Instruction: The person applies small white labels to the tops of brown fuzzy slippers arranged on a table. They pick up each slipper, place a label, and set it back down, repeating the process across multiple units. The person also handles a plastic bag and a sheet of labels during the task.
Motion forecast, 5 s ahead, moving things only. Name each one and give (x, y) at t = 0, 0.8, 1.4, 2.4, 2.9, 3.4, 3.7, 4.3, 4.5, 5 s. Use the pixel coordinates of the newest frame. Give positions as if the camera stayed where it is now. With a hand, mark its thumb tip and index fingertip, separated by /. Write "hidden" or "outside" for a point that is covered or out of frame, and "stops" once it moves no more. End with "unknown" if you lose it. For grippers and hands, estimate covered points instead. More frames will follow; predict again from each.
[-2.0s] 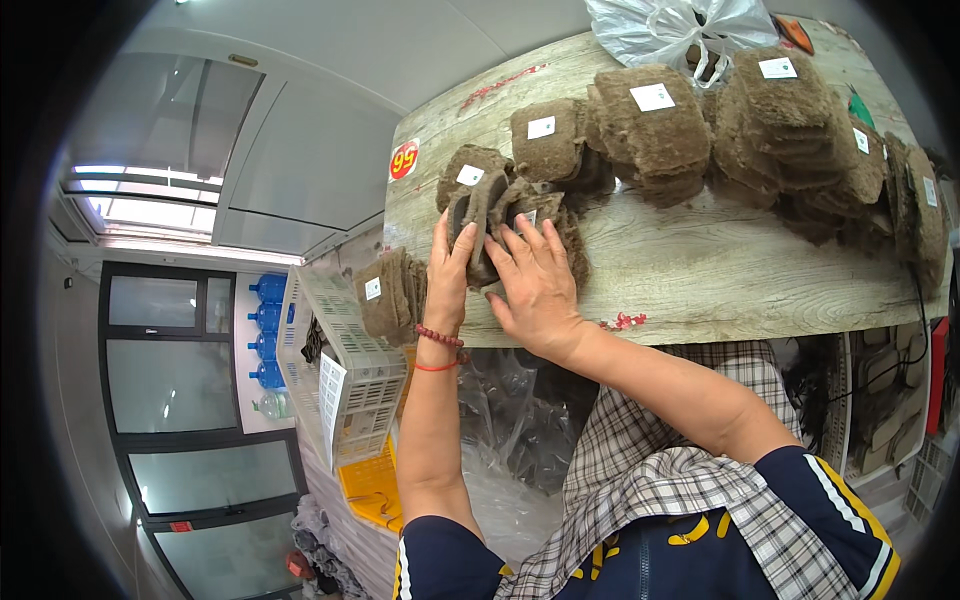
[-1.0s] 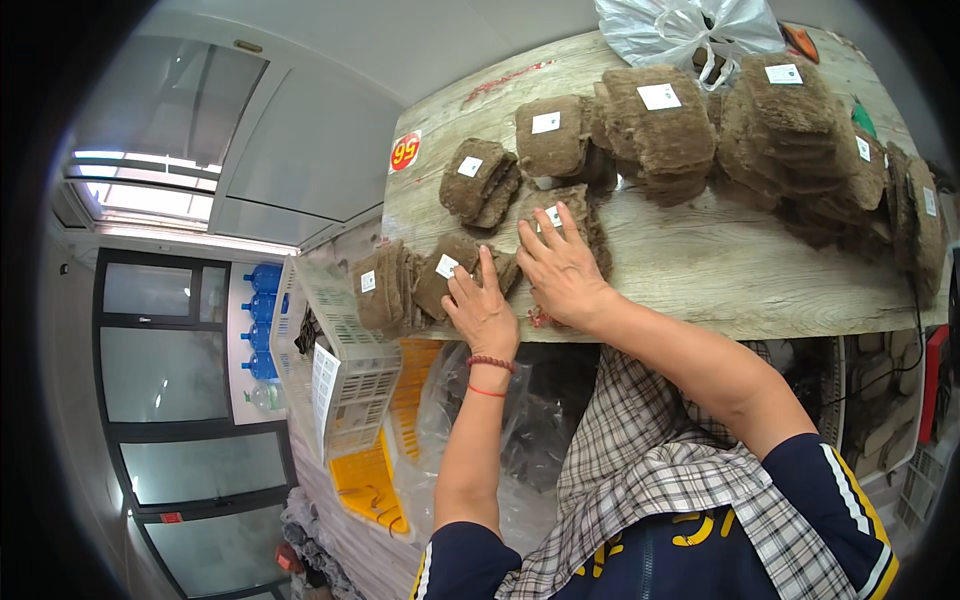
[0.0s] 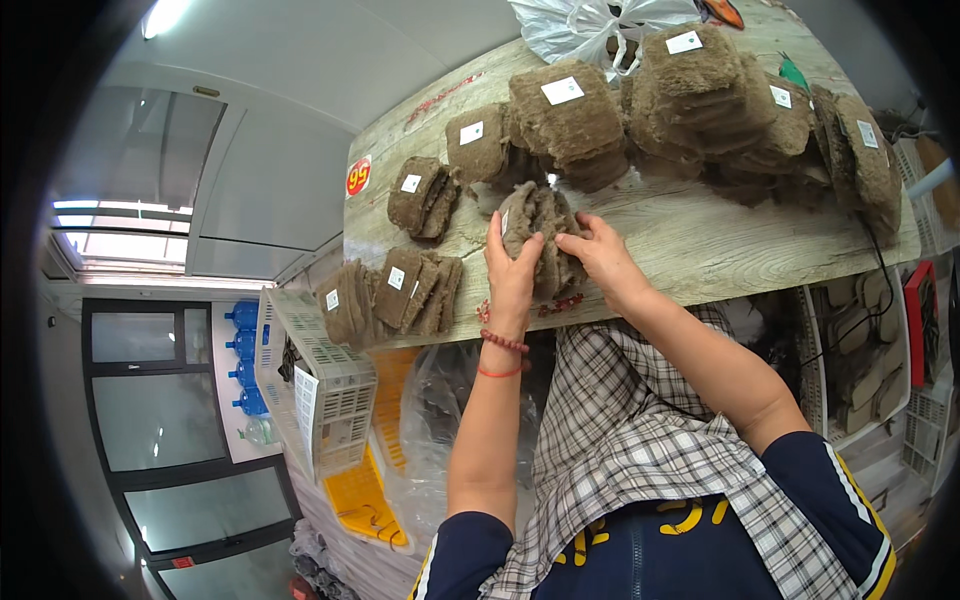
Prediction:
stack of brown fuzzy pads: (540, 240) (570, 257) (572, 254) (619, 228) (623, 240) stops
thin stack of brown fuzzy pads: hidden hidden hidden (582, 222) (530, 242) (523, 283) (554, 260) (493, 249) (434, 249) (500, 315)
stack of brown fuzzy pads: (423, 196) (423, 196) (423, 196) (423, 196) (423, 196) (420, 206) (439, 192) (385, 213) (430, 274) (492, 303)
left hand: (536, 236)/(499, 214) (572, 267)/(551, 235) (581, 262)/(557, 234) (592, 245)/(576, 222) (550, 273)/(515, 234) (405, 187)/(387, 188) (440, 188)/(421, 194) (384, 204)/(381, 189) (426, 253)/(428, 232) (469, 310)/(491, 287)
right hand: (560, 234)/(575, 218) (605, 256)/(616, 216) (610, 258)/(611, 232) (606, 249)/(636, 227) (636, 252)/(673, 194) (563, 298)/(536, 262) (568, 303)/(530, 269) (509, 260)/(476, 238) (463, 274)/(418, 254) (526, 328)/(478, 306)

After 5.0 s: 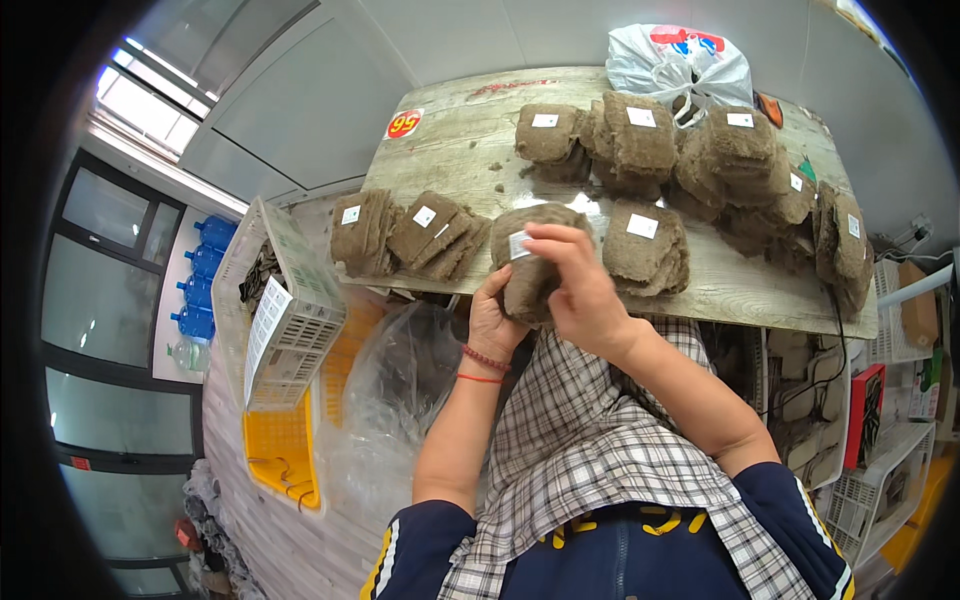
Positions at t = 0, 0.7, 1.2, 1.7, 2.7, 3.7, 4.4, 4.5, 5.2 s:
stack of brown fuzzy pads: (646, 246) (646, 246) (646, 246) (646, 246) (636, 245) (597, 250) stops
stack of brown fuzzy pads: (537, 252) (507, 302) (521, 312) (517, 321) (537, 250) (530, 246) stops
stack of brown fuzzy pads: (550, 138) (550, 138) (550, 138) (550, 138) (550, 138) (558, 131) (654, 167) (699, 224) (723, 280)
left hand: (494, 262)/(519, 250) (467, 297)/(507, 266) (472, 301)/(507, 269) (473, 312)/(505, 276) (519, 241)/(495, 218) (571, 168)/(560, 115) (613, 223)/(586, 131) (666, 279)/(638, 189) (718, 331)/(689, 254)
right hand: (562, 282)/(539, 242) (530, 306)/(551, 252) (568, 313)/(553, 239) (564, 313)/(541, 279) (638, 238)/(683, 212) (633, 237)/(653, 209) (666, 202)/(694, 157) (702, 245)/(727, 199) (738, 272)/(734, 258)

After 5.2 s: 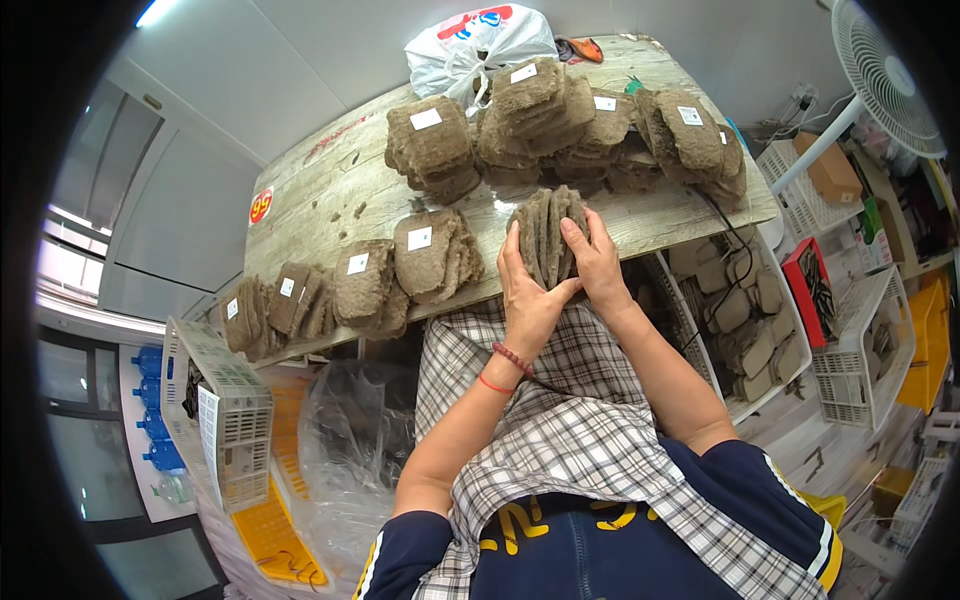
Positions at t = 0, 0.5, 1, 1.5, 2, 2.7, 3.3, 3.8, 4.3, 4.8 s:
stack of brown fuzzy pads: (435, 253) (435, 253) (435, 253) (435, 253) (435, 253) (403, 258) (352, 210) (332, 199) stops
stack of brown fuzzy pads: (369, 285) (369, 285) (369, 285) (369, 285) (369, 285) (337, 209) (286, 207) stops
stack of brown fuzzy pads: (547, 234) (549, 234) (558, 233) (450, 234) (419, 243) (397, 224) (339, 178) (327, 177) stops
thin stack of gray-backed fuzzy pads: hidden hidden (526, 237) (340, 318) (337, 321) (312, 240) (290, 305) (376, 249) (413, 237) (426, 231)
left hand: (578, 283)/(514, 224) (539, 244)/(519, 221) (539, 262)/(516, 226) (358, 335)/(325, 320) (336, 337)/(335, 322) (322, 248)/(313, 236) (296, 318)/(282, 305) (400, 266)/(379, 240) (429, 264)/(398, 227) (448, 262)/(412, 224)
right hand: (571, 219)/(571, 206) (569, 219)/(578, 205) (559, 242)/(592, 215) (481, 224)/(486, 199) (425, 241)/(462, 212) (403, 229)/(449, 206) (341, 175)/(382, 161) (390, 252)/(398, 223) (422, 241)/(435, 208) (443, 236)/(450, 202)

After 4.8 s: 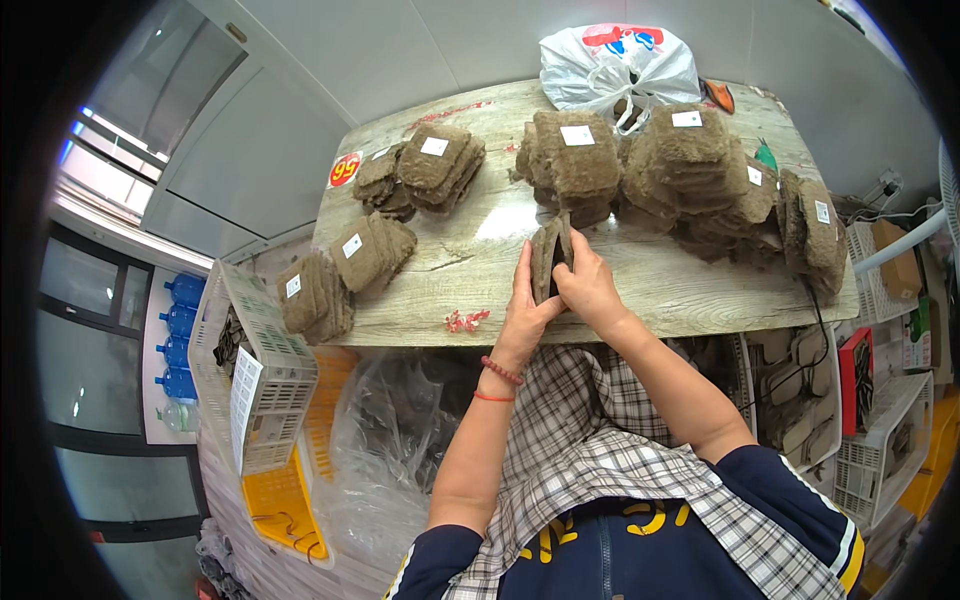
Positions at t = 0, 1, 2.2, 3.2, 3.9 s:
thin stack of gray-backed fuzzy pads: (552, 258) (479, 260) (472, 285) stops
tall stack of brown fuzzy pads: (570, 162) (568, 167) (595, 271) (593, 263) (597, 260)
left hand: (568, 295)/(530, 241) (591, 157)/(560, 116) (546, 291)/(538, 261) (553, 274)/(536, 238) (565, 265)/(546, 229)
right hand: (561, 263)/(572, 227) (515, 254)/(526, 236) (629, 286)/(646, 258) stops

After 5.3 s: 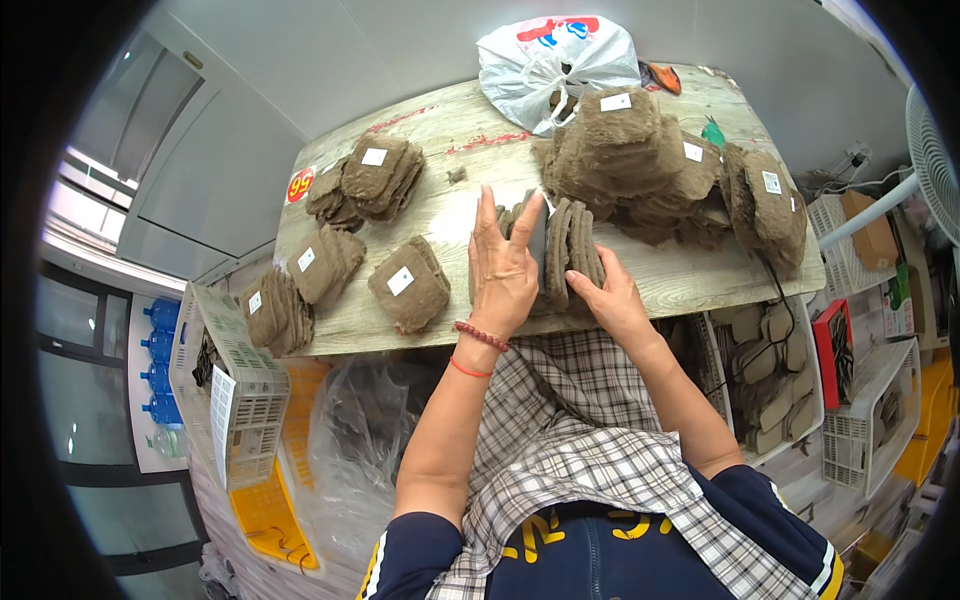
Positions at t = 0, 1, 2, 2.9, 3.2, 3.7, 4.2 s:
tall stack of brown fuzzy pads: (540, 252) (511, 245) (352, 211) (367, 235) stops
stack of brown fuzzy pads: (619, 127) (619, 127) (619, 127) (617, 126) (621, 125) (524, 209) (525, 252)
left hand: (520, 250)/(541, 207) (544, 246)/(523, 229) (385, 211)/(346, 178) (575, 90)/(548, 89) (595, 99)/(582, 104) (488, 208)/(514, 206) (491, 251)/(470, 210)
right hand: (572, 275)/(588, 248) (540, 264)/(554, 239) (387, 242)/(395, 214) (658, 117)/(689, 134) (622, 114)/(656, 123) (525, 228)/(563, 184) (552, 246)/(566, 232)

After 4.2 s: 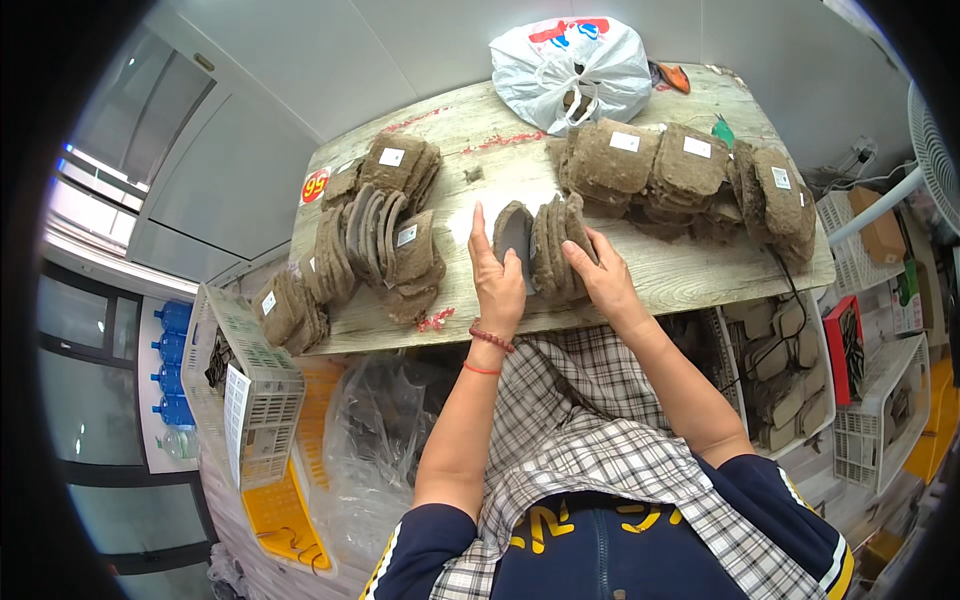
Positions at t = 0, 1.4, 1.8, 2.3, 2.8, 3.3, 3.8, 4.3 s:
stack of brown fuzzy pads: (542, 249) (533, 228) (498, 184) (457, 185) (467, 195) stops
stack of brown fuzzy pads: (606, 167) (606, 167) (606, 167) (606, 167) (609, 152) (577, 198) (576, 235) (581, 232)
left hand: (508, 249)/(486, 209) (545, 240)/(522, 229) (496, 212)/(489, 160) (483, 212)/(500, 173) (607, 158)/(581, 129) (522, 199)/(539, 196) (541, 234)/(525, 214) (552, 235)/(519, 210)
right hand: (568, 243)/(580, 229) (542, 255)/(564, 225) (505, 240)/(508, 204) (603, 233)/(614, 219) (617, 189)/(609, 190) (580, 219)/(593, 218) (601, 234)/(606, 226) (570, 249)/(589, 221)

